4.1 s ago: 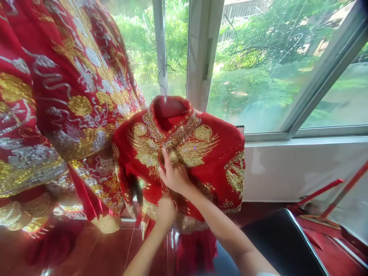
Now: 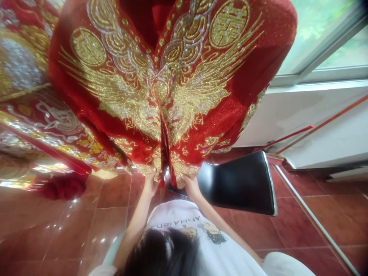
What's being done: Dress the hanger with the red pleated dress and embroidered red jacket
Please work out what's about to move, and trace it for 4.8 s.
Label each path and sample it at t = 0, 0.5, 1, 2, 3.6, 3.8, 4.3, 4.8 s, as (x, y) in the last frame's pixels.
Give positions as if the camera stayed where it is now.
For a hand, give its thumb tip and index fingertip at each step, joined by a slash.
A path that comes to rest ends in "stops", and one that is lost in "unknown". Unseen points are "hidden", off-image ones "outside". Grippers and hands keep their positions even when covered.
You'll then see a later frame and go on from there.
right hand: (181, 174)/(182, 170) (172, 175)/(175, 167) (171, 175)/(173, 168) (169, 175)/(173, 166) (167, 183)/(168, 183) (164, 185)/(165, 183) (163, 173)/(167, 177) (164, 174)/(168, 179)

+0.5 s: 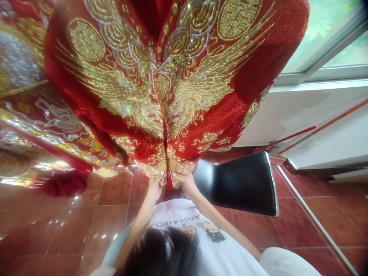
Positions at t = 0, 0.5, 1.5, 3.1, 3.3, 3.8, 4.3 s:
right hand: (173, 174)/(176, 167) (172, 175)/(174, 167) (170, 175)/(173, 165) (167, 182)/(168, 183) (165, 184)/(166, 183) (164, 172)/(167, 177) (165, 174)/(168, 179)

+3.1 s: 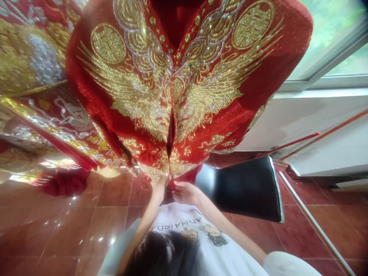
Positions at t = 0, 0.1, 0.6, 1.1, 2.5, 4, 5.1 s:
red jacket with gold embroidery: (173, 106) (173, 106) (173, 106) (173, 105) (173, 106) (182, 112) (182, 123)
right hand: (172, 183)/(173, 184) (169, 185)/(170, 184) (169, 173)/(172, 178) (170, 174)/(173, 179) (170, 167)/(173, 172) (275, 19)/(251, 47) (185, 63)/(230, 22)

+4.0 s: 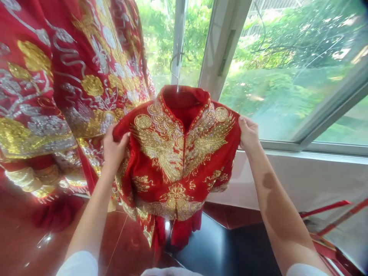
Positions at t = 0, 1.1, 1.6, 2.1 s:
red jacket with gold embroidery: (181, 157) (181, 172) (182, 162) (187, 159)
left hand: (129, 132)/(122, 125) (172, 128)/(162, 139) (172, 131)/(167, 140) (130, 119)/(125, 135)
right hand: (238, 114)/(230, 123) (179, 136)/(203, 121) (178, 149)/(190, 141) unknown

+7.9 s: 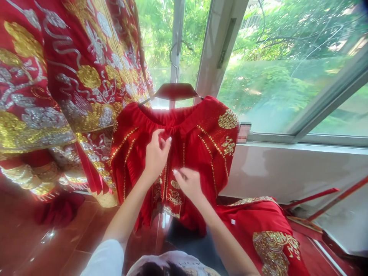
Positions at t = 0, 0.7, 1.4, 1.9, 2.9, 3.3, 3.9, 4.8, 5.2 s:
left hand: (167, 139)/(165, 134) (158, 151)/(159, 150) (167, 139)/(167, 134) (165, 131)/(168, 126) (173, 132)/(172, 135) (171, 133)/(173, 135) (170, 132)/(171, 133) (171, 131)/(171, 132) (173, 130)/(176, 134)
right hand: (176, 169)/(179, 179) (172, 132)/(168, 133) (173, 143)/(170, 144) (175, 130)/(170, 128) (180, 135)/(176, 138) (180, 135)/(176, 136) (178, 134)/(175, 135) stops

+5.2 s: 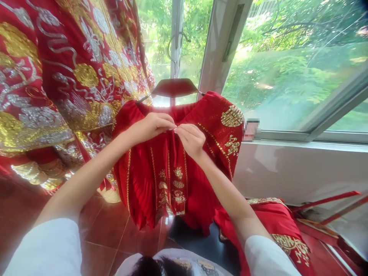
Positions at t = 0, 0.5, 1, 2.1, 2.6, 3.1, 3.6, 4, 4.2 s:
red pleated dress: (174, 161) (173, 161) (174, 163) (172, 166) (172, 163) (170, 168) (172, 169) (170, 165) (171, 168)
left hand: (171, 128)/(174, 133) (169, 124)/(168, 126) (167, 114)/(170, 116) (153, 113)/(160, 133) (165, 145)/(164, 144) (159, 226)/(156, 228) (158, 143)/(159, 146) (149, 147)/(155, 151) (134, 135)/(136, 124)
right hand: (176, 131)/(171, 133) (177, 131)/(173, 134) (176, 138)/(172, 139) (171, 162)/(162, 155) (184, 273)/(174, 274) (167, 148)/(166, 151) (166, 144)/(166, 150) (166, 172)/(166, 174) (196, 162)/(196, 162)

